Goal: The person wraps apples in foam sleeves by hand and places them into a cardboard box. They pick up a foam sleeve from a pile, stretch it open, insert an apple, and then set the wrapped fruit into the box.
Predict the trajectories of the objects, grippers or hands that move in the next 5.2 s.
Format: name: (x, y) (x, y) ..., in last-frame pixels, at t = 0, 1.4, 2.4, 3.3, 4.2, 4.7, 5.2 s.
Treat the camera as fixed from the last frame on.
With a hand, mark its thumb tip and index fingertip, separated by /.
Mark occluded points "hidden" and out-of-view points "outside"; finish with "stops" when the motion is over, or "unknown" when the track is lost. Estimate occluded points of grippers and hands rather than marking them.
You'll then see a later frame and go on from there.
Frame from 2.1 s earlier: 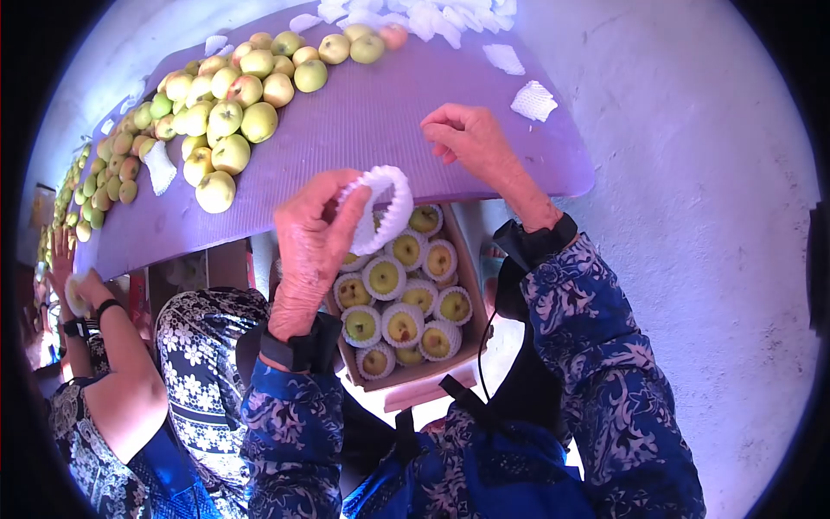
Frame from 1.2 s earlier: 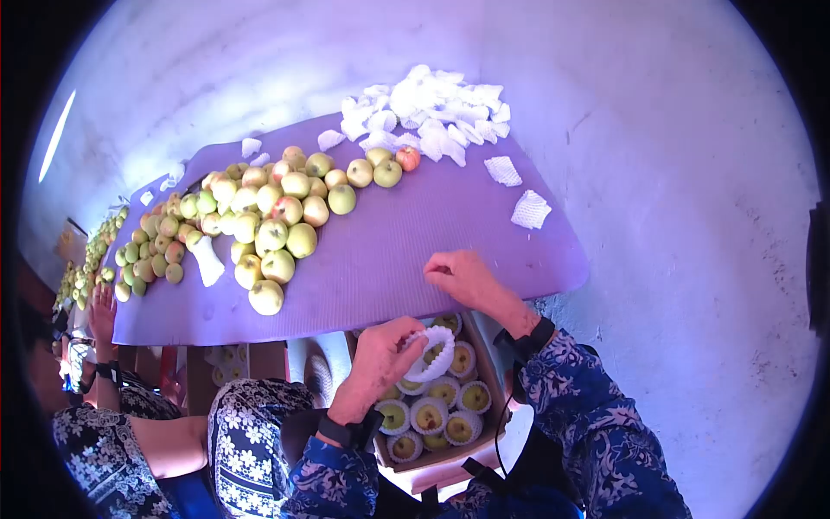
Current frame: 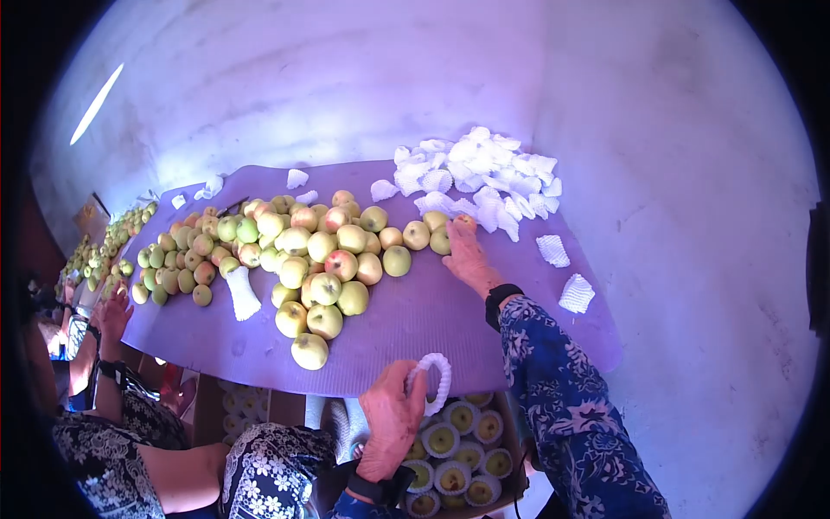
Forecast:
white foam sleeve: (432, 383) (446, 380) (452, 363) (462, 378) (466, 370) (462, 379) (446, 379)
yellow-green apple: (442, 240) (463, 366) (454, 367) (458, 380) (464, 371) (464, 380) (445, 383)
left hand: (421, 372)/(414, 370) (437, 364)/(431, 364) (460, 378)/(432, 342) (462, 394)/(446, 354) (441, 372)/(440, 360) (441, 387)/(433, 375) (447, 381)/(435, 359)
right hand: (446, 256)/(449, 222) (471, 386)/(464, 350) (485, 379)/(475, 339) (487, 367)/(475, 354) (458, 399)/(474, 344) (460, 399)/(471, 352) (464, 401)/(466, 350)

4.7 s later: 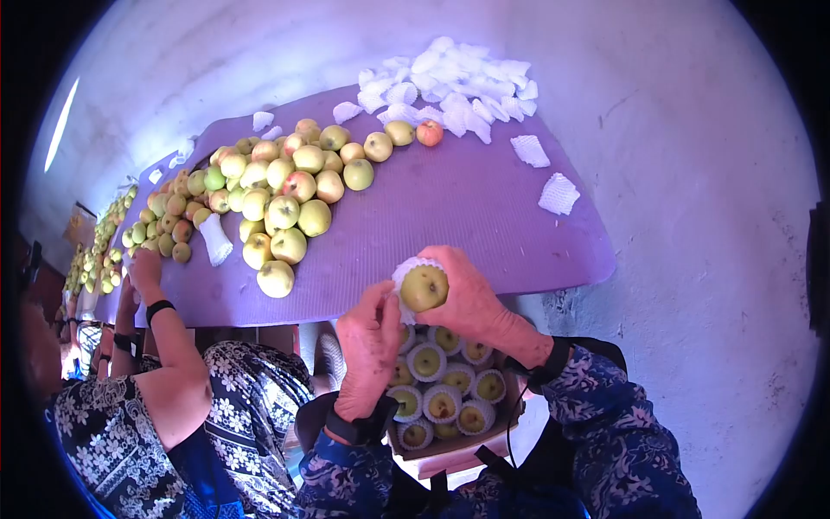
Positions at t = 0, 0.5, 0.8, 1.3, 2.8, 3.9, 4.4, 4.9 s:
white foam sleeve: (419, 287) (397, 286) (394, 283) (396, 286) (429, 344) (418, 322) stops
yellow-green apple: (423, 288) (398, 292) (394, 285) (397, 286) (434, 344) (418, 321) stops
left hand: (395, 296)/(387, 284) (393, 287)/(386, 266) (386, 283)/(382, 265) (389, 285)/(385, 268) (337, 285)/(356, 279) (363, 304)/(369, 299) (387, 307)/(387, 302) (389, 311)/(387, 304)
right hand: (420, 310)/(425, 254) (415, 310)/(412, 249) (421, 296)/(420, 269) (429, 297)/(429, 270) (429, 369)/(428, 313) (416, 339)/(407, 297) (419, 339)/(408, 303) (419, 346)/(410, 312)

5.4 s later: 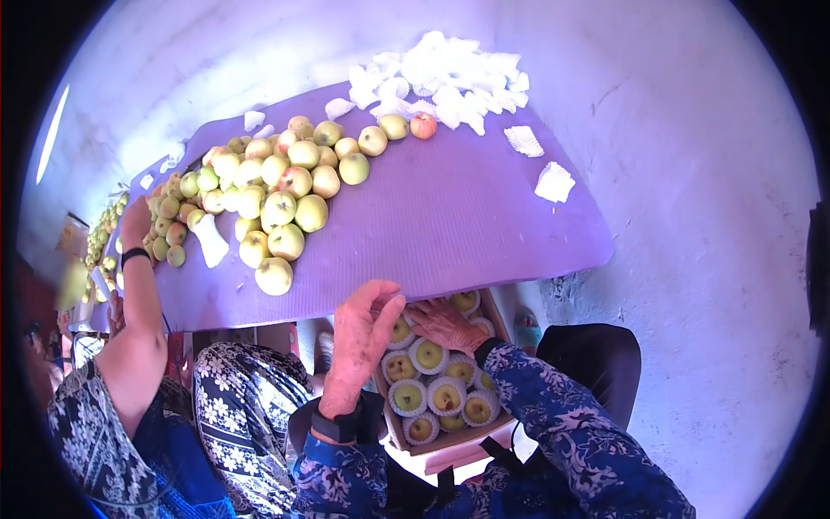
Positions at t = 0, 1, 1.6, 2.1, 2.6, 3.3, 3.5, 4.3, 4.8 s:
white foam sleeve: (554, 183) (554, 183) (554, 183) (554, 183) (554, 183) (554, 183) (558, 173) (459, 216) (435, 244)
left hand: (400, 301)/(394, 291) (396, 434)/(389, 421) (370, 371)/(374, 356) (363, 255)/(370, 248) (365, 254)/(373, 246) (383, 253)/(389, 246) (386, 253)/(393, 248) (409, 245)/(386, 229) (401, 270)/(396, 252)
right hand: (414, 331)/(406, 310) (429, 458)/(423, 451) (422, 475)/(417, 465) (415, 449)/(407, 437) (438, 342)/(432, 327) (508, 209)/(517, 189) (526, 187)/(540, 173) (476, 229)/(470, 216) (436, 244)/(429, 236)

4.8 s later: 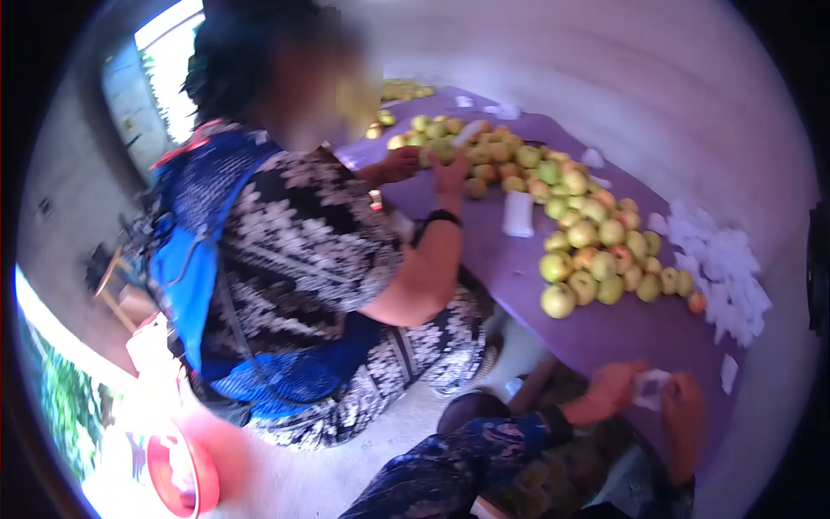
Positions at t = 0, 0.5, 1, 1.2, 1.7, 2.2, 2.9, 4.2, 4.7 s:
white foam sleeve: (651, 389) (632, 391) (636, 386) (633, 381) (634, 369) (634, 376) (637, 372) (650, 363) (646, 377)
yellow-green apple: (648, 287) (648, 287) (648, 287) (648, 287) (646, 284) (665, 302) (680, 377) (661, 385) (652, 387)
left hand: (631, 387)/(638, 374) (631, 384)/(638, 370) (637, 379)/(636, 369) (636, 370)/(635, 360) (628, 356)/(629, 344) (634, 364)/(630, 355) (642, 361)/(643, 352) (652, 361)/(649, 359) (650, 363)/(646, 361)
right hand: (666, 396)/(669, 389) (656, 387)/(658, 386) (670, 360)/(673, 351) (670, 326)/(679, 308) (640, 299)/(652, 270) (664, 305)/(673, 291) (690, 383)/(683, 366) (662, 400)/(668, 371) (652, 401)/(659, 377)

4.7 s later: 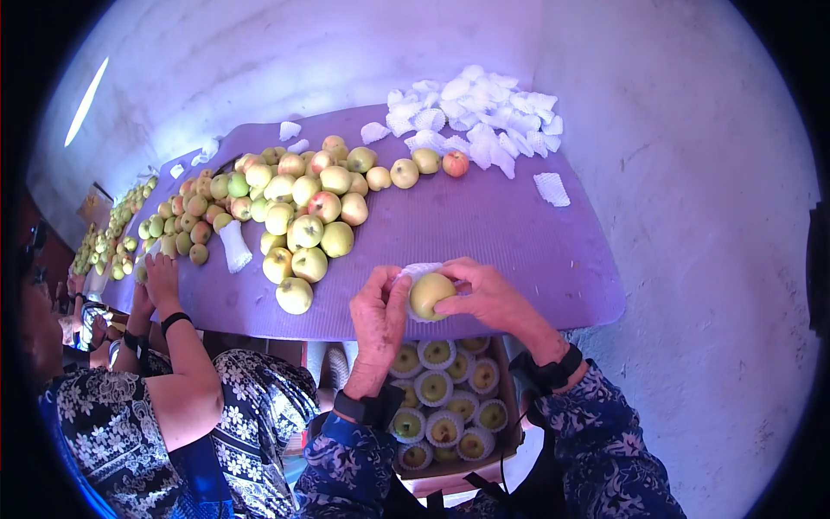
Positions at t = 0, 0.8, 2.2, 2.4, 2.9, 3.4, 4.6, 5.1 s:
white foam sleeve: (423, 288) (430, 295) (424, 294) (416, 290) (418, 286) (427, 286) (460, 339) (474, 389)
yellow-green apple: (432, 296) (434, 295) (426, 298) (416, 292) (417, 287) (427, 290) (458, 345) (474, 390)
left hand: (405, 278)/(402, 279) (439, 303)/(421, 271) (424, 311)/(413, 262) (415, 300)/(400, 259) (414, 296)/(400, 260) (423, 299)/(409, 264) (428, 312)/(415, 277) (417, 308)/(418, 296)
right hand: (439, 310)/(434, 278) (442, 297)/(441, 258) (454, 282)/(442, 264) (452, 282)/(437, 266) (449, 315)/(435, 247) (431, 319)/(426, 254) (464, 352)/(471, 315) (477, 394)/(482, 375)

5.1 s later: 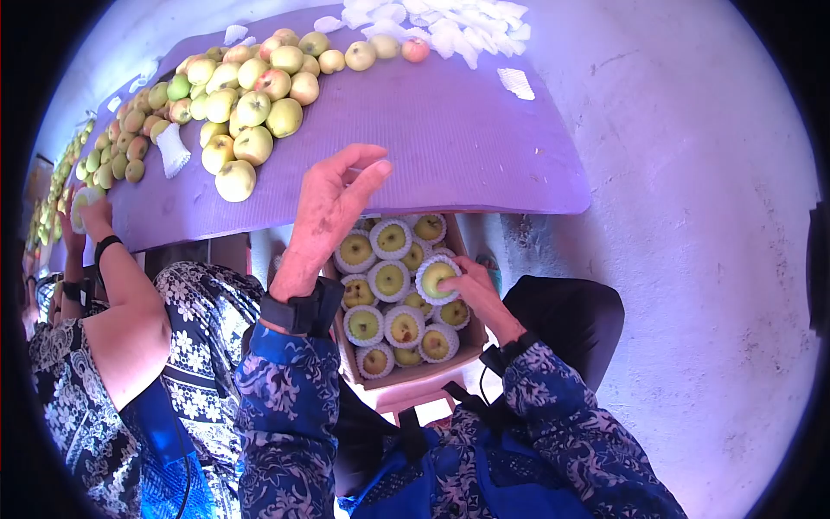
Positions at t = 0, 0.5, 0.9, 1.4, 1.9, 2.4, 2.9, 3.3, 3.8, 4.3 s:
white foam sleeve: (438, 279) (429, 273) (429, 272) (431, 274) (433, 272) (433, 269) (431, 263) (451, 274) stops
yellow-green apple: (440, 279) (430, 277) (430, 275) (428, 275) (427, 275) (425, 274) (421, 270) hidden hidden hidden
left hand: (384, 168)/(383, 159) (381, 173)/(375, 164) (387, 185)/(380, 171) (393, 199)/(387, 180) (396, 202)/(388, 184) (390, 184)/(388, 169) (412, 246)/(410, 244) (399, 269)/(399, 237) (409, 283)/(402, 239) (408, 289)/(398, 239)
right hand: (442, 284)/(445, 264) (432, 279)/(434, 260) (434, 278)/(433, 259) (429, 279)/(432, 260) (430, 279)/(437, 253) (418, 292)/(424, 251) (417, 290)/(416, 258) (413, 276)/(421, 238) (406, 272)/(404, 239) (400, 273)/(401, 237)

